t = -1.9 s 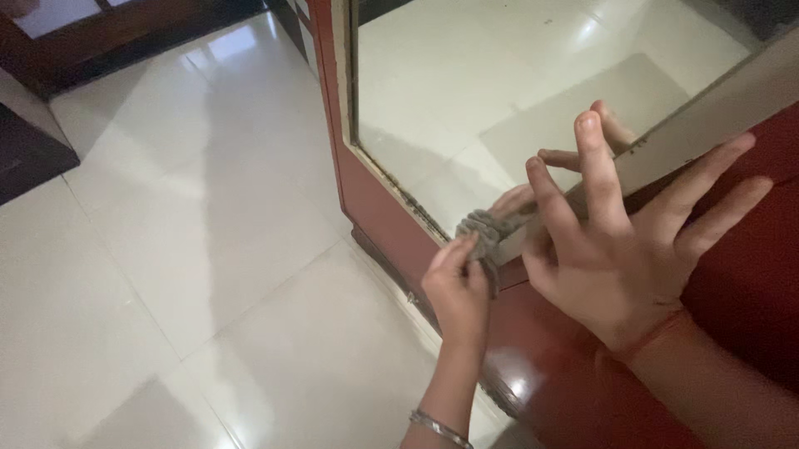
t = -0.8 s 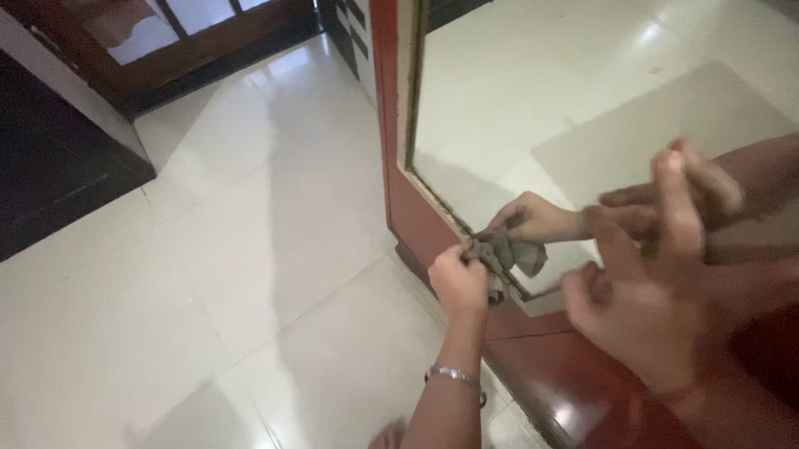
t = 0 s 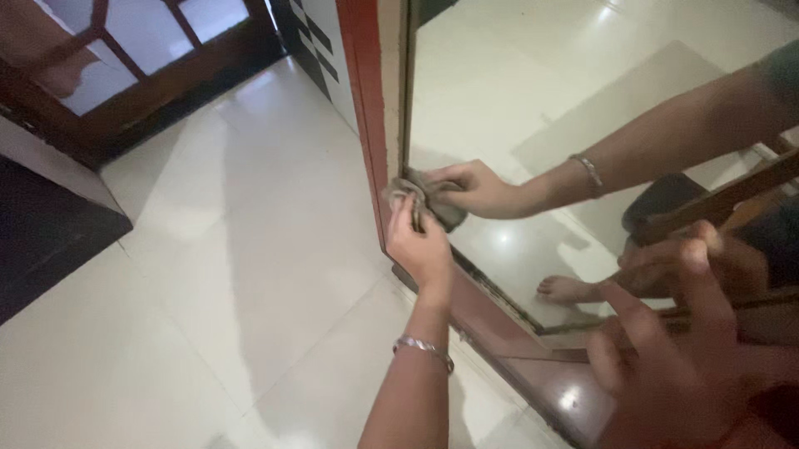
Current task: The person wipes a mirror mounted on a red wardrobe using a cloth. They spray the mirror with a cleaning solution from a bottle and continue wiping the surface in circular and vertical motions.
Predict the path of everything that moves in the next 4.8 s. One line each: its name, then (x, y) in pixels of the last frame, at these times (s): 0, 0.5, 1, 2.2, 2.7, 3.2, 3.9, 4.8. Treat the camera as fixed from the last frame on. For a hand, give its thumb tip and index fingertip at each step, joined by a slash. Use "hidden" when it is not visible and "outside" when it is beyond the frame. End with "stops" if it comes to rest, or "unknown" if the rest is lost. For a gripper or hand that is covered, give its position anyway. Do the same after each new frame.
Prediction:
grey cleaning cloth: (409, 202) (413, 212) (434, 249) outside hidden hidden hidden hidden
left hand: (420, 207)/(410, 191) (421, 231)/(408, 202) (441, 261)/(439, 238) outside unknown
right hand: (623, 318)/(644, 278) (627, 333)/(643, 302) (639, 334)/(642, 306) outside unknown

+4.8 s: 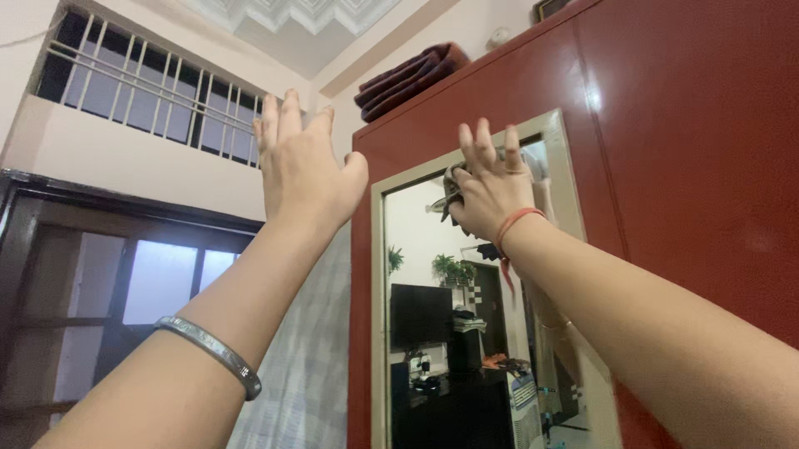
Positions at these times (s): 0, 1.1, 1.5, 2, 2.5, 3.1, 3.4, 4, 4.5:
grey cleaning cloth: (459, 187) (414, 190) (371, 188) (362, 236) (351, 362) (384, 387) (388, 247) outside (394, 433)
left hand: (349, 157)/(326, 110) (313, 172)/(294, 125) (320, 200)/(307, 161) (306, 223)/(295, 182) (293, 218)/(281, 179) (285, 226)/(275, 185) (286, 232)/(278, 193) (287, 270)/(280, 228) (279, 273)/(272, 230)
right hand: (456, 201)/(468, 172) (414, 199)/(423, 178) (353, 197)/(377, 176) (360, 247)/(371, 230) (373, 383)/(373, 365) (402, 405)/(403, 382) (392, 263)/(395, 252) outside outside/(412, 434)

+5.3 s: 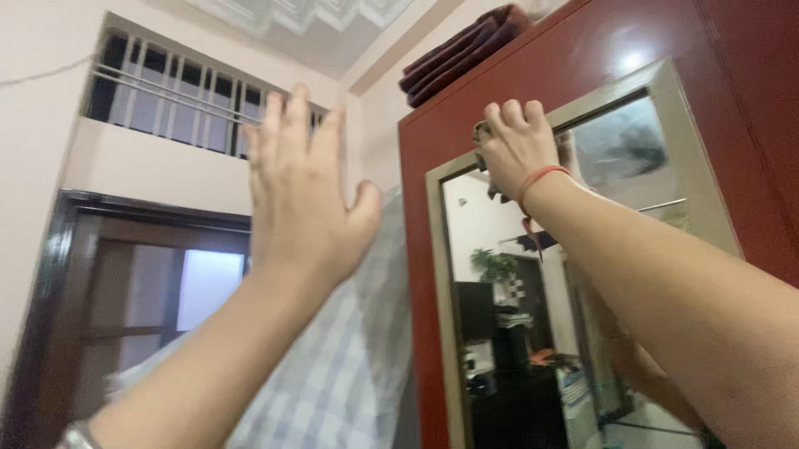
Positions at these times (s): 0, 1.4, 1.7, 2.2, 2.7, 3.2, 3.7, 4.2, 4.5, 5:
grey cleaning cloth: (487, 147) (621, 131) (626, 132) (649, 187) (637, 173) (612, 138) (686, 341) (621, 133) (681, 346) (635, 142)
left hand: (363, 188)/(330, 113) (654, 283)/(569, 169) (643, 271)/(569, 182) (591, 231)/(553, 143) (594, 237)/(553, 141) (582, 226)/(547, 137) (604, 231)/(548, 135) (582, 201)/(552, 132) (607, 232)/(552, 141) (598, 218)/(564, 141)
right hand: (494, 159)/(494, 143) (593, 84)/(611, 77) (602, 100)/(622, 96) (617, 137)/(631, 126) (620, 123)/(631, 108) (599, 96)/(607, 89) (672, 305)/(683, 310) (611, 84)/(624, 83) (671, 305)/(687, 308) (612, 104)/(635, 106)

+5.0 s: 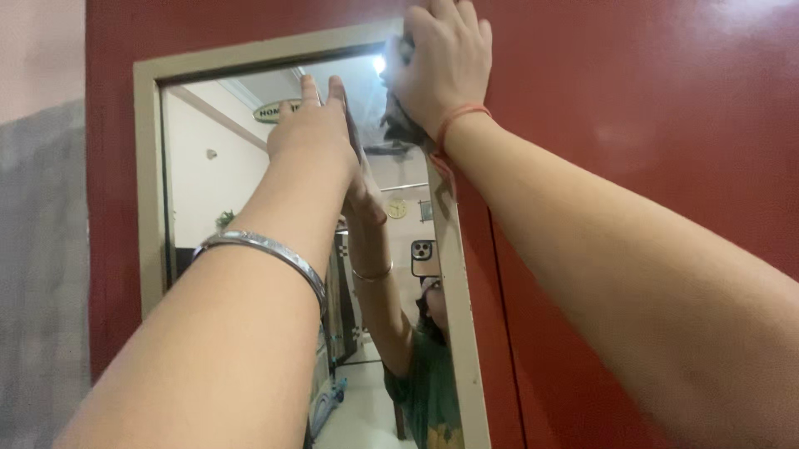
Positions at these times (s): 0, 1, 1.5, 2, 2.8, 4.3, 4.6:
grey cleaning cloth: (402, 100) (452, 240) outside (495, 441) (481, 312) hidden (489, 275)
left hand: (349, 176)/(330, 74) (395, 300)/(379, 246) (402, 338)/(388, 274) (404, 350)/(389, 290) (405, 352)/(393, 290) (412, 353)/(404, 293) (411, 352)/(403, 292)
right hand: (393, 46)/(412, 58) (454, 192)/(470, 178) outside unknown

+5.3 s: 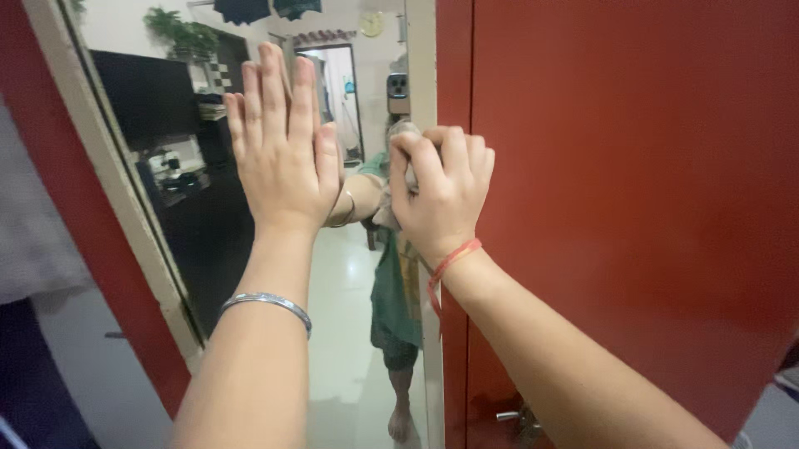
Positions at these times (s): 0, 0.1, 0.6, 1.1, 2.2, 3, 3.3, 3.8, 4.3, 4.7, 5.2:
grey cleaning cloth: (404, 168) (407, 180) (413, 199) (412, 355) (406, 402) outside outside outside (410, 425) outside outside
left hand: (328, 129)/(304, 58) (333, 133)/(300, 62) (356, 175)/(312, 120) (366, 209)/(315, 154) unknown
right hand: (397, 148)/(399, 140) (401, 163)/(403, 156) (407, 186)/(410, 176) (410, 366)/(394, 357) (403, 409)/(395, 414) outside outside outside (401, 448)/(397, 446) outside outside

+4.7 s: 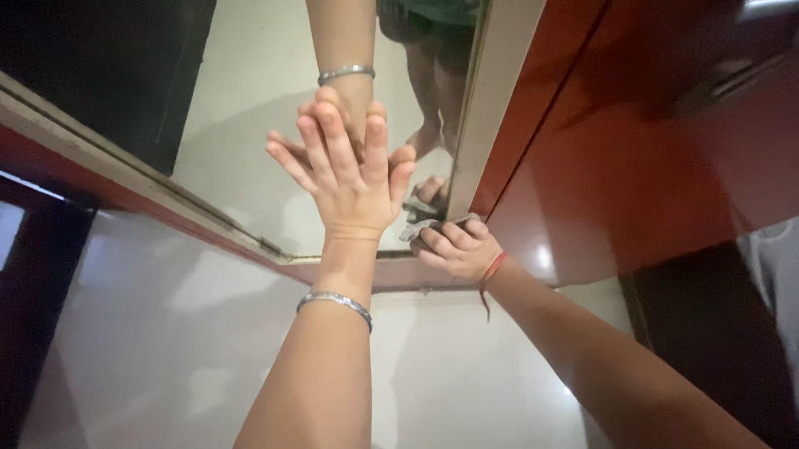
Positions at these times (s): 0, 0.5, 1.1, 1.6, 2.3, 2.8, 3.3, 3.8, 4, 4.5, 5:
grey cleaning cloth: (432, 229) (442, 270) (436, 222) (448, 262) (484, 126) (454, 246) (514, 223) (475, 197) (459, 186) (444, 251) (505, 271)
left hand: (407, 164)/(376, 121) (402, 160)/(368, 121) (409, 164)/(381, 126) (423, 161)/(393, 112) (419, 156)/(396, 119) (444, 142)/(423, 88) (436, 158)/(422, 116) (421, 151)/(405, 108) (424, 145)/(410, 92) (446, 141)/(432, 82) (433, 176)/(412, 118)
right hand: (426, 242)/(415, 243) (446, 287)/(440, 283) (440, 242)/(433, 242) (458, 286)/(446, 272) (466, 181)/(462, 178) (453, 262)/(443, 254) (504, 273)/(517, 265) unknown

